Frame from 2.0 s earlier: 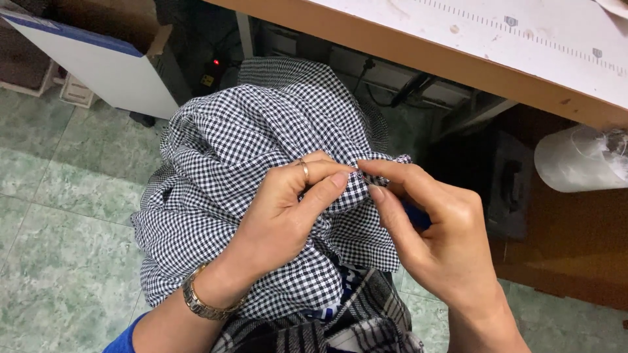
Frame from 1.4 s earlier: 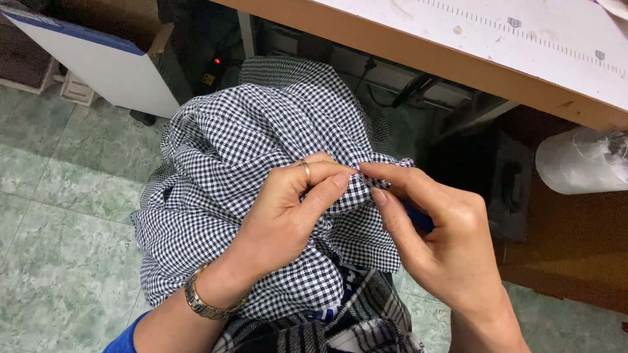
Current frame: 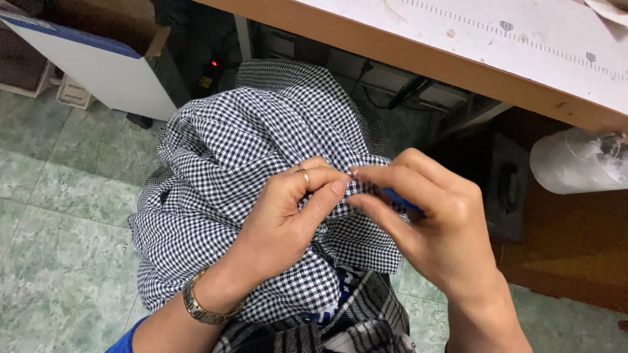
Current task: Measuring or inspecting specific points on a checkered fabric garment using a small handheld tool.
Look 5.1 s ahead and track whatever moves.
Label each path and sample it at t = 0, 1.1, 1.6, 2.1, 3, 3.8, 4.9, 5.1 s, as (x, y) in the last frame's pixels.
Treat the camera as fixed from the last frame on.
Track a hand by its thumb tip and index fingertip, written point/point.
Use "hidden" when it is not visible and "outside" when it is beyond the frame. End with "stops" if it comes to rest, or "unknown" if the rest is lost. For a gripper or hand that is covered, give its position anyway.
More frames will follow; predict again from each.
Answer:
black-and-white checkered garment: (255, 189) (269, 194) (281, 190) (290, 187) (292, 187) (292, 198) (281, 199) (281, 197)
blue-handled seam ripper: (400, 200) (464, 200) (462, 200) (464, 211) (467, 230) (477, 196) (469, 187) (455, 190)
left hand: (345, 184)/(350, 206) (353, 191)/(362, 193) (405, 208)/(384, 184) (397, 174)/(389, 194) (395, 173)/(389, 191) (388, 177)/(374, 182) (379, 175)/(384, 166) (386, 179)/(389, 171)
right hand: (349, 201)/(355, 175) (417, 201)/(408, 167) (418, 185)/(421, 179) (438, 202)/(421, 181) (430, 198)/(423, 182) (443, 182)/(445, 154) (437, 171)/(431, 150) (417, 181)/(416, 163)

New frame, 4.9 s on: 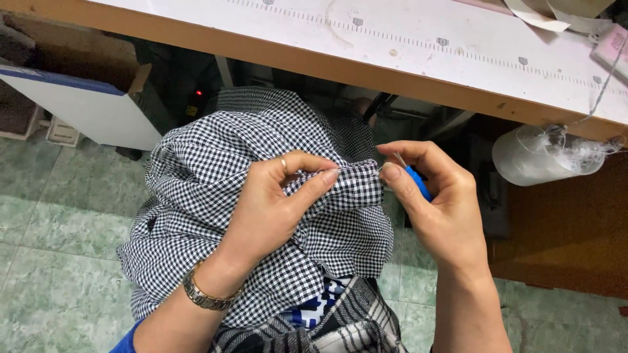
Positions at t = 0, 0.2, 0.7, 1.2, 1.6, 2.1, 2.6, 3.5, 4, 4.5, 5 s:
blue-handled seam ripper: (415, 179) (404, 184) (403, 202) (402, 221) (401, 222) (400, 222) (406, 223) (406, 191) (394, 186) (435, 176) (408, 180)
left hand: (335, 177)/(340, 169) (340, 179)/(344, 173) (338, 179)/(338, 191) (341, 181)/(330, 199) (339, 182)/(331, 198) (339, 182)/(329, 198) (338, 181)/(328, 197) (339, 182)/(329, 204) (338, 181)/(323, 208) (338, 187)/(330, 182) (335, 182)/(345, 181)
right hand: (386, 168)/(381, 150) (370, 179)/(369, 163) (385, 191)/(364, 177) (368, 202)/(365, 185) (365, 201)/(365, 184) (364, 204)/(362, 184) (371, 197)/(364, 180) (360, 201)/(361, 157) (370, 189)/(377, 187) (400, 171)/(397, 174) (396, 177)/(390, 154)

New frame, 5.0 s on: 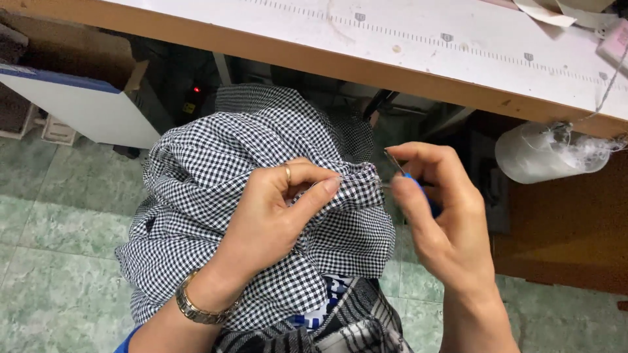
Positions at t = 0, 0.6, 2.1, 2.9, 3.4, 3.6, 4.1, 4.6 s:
blue-handled seam ripper: (411, 181) (484, 155) (404, 222) (405, 223) (401, 223) (400, 223) (409, 223) (400, 222)
right hand: (399, 179)/(393, 154) (455, 131)/(457, 144) (369, 198)/(361, 184) (371, 196)/(362, 183) (367, 199)/(359, 185) (367, 198)/(360, 185) (377, 191)/(368, 178) (366, 199)/(360, 183)

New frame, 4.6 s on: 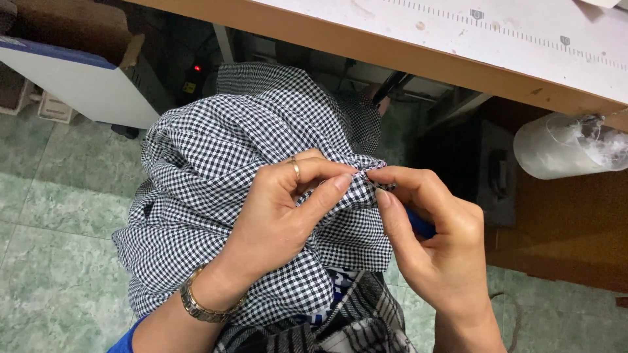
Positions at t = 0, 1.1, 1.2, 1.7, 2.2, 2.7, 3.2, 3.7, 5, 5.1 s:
black-and-white checkered garment: (245, 192) (245, 192) (245, 193) (245, 193) (245, 193) (245, 193) (247, 193) (246, 196) (244, 211) (247, 210)
blue-handled seam ripper: (419, 224) (412, 225) (412, 227) (411, 230) (409, 229) (410, 230) (405, 214) (401, 198) (405, 236) (407, 244)
left hand: (347, 182)/(362, 174) (345, 181)/(358, 178) (348, 181)/(356, 184) (345, 184)/(352, 189) (343, 183)/(350, 190) (346, 183)/(353, 190) (347, 185)/(355, 189) (353, 191)/(359, 200) (288, 211)/(302, 206) (295, 208)/(304, 205)
right hand: (382, 196)/(376, 178) (378, 196)/(371, 180) (378, 199)/(371, 181) (375, 201)/(368, 185) (375, 201)/(367, 185) (375, 200)/(370, 183) (423, 186)/(408, 177) (373, 181)/(374, 186) (360, 225)/(366, 224) (363, 234)/(369, 238)

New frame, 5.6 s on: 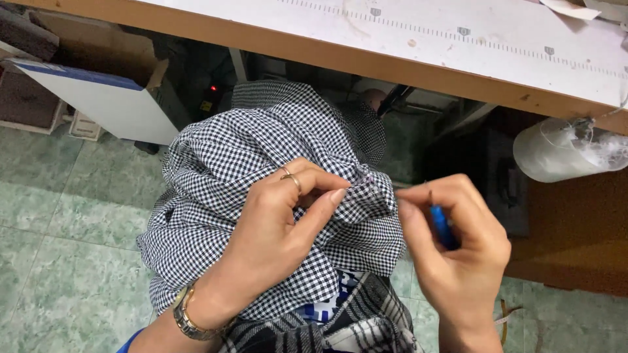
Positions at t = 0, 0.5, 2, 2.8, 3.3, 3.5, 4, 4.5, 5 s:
blue-handled seam ripper: (441, 224) (403, 219) (400, 211) (372, 234) (442, 198) (401, 205) (422, 215) (482, 162) (412, 208)
left hand: (340, 193)/(351, 190) (349, 201)/(359, 197) (346, 194)/(355, 196) (346, 197)/(354, 199) (345, 189)/(350, 195) (345, 189)/(350, 195) (344, 189)/(351, 195) (340, 182)/(337, 199) (361, 200)/(359, 191)
right hand: (405, 198)/(403, 208) (361, 203)/(364, 208) (358, 203)/(362, 197) (389, 207)/(373, 214) (385, 202)/(391, 178) (368, 209)/(357, 182) (395, 209)/(400, 201) (456, 155)/(460, 160) (374, 198)/(379, 214)

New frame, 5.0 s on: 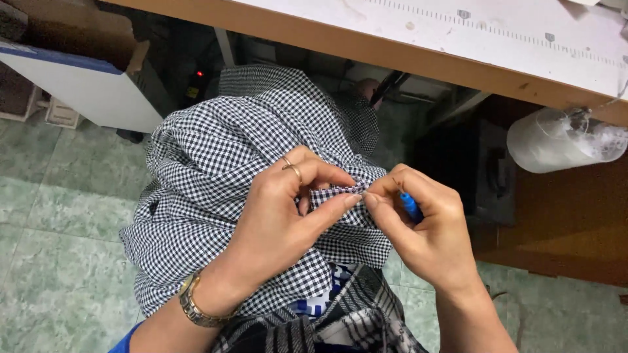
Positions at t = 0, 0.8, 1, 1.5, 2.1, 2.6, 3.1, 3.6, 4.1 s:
blue-handled seam ripper: (409, 205) (400, 193) hidden hidden hidden (485, 166) (414, 233) (413, 232) (409, 228)
left hand: (355, 197)/(354, 187) (353, 198)/(345, 189) (343, 195)/(342, 189) (328, 192)/(335, 197) (334, 187)/(314, 212) (334, 184)/(310, 215) (338, 196)/(330, 207) (339, 194)/(329, 204) (339, 185)/(337, 187)
right hand: (369, 194)/(374, 211) (401, 189)/(377, 166) (379, 198)/(349, 183) (377, 201)/(353, 181) (379, 197)/(356, 182) (457, 145)/(457, 163) (376, 205)/(360, 187) (374, 206)/(360, 186) (369, 201)/(355, 184)

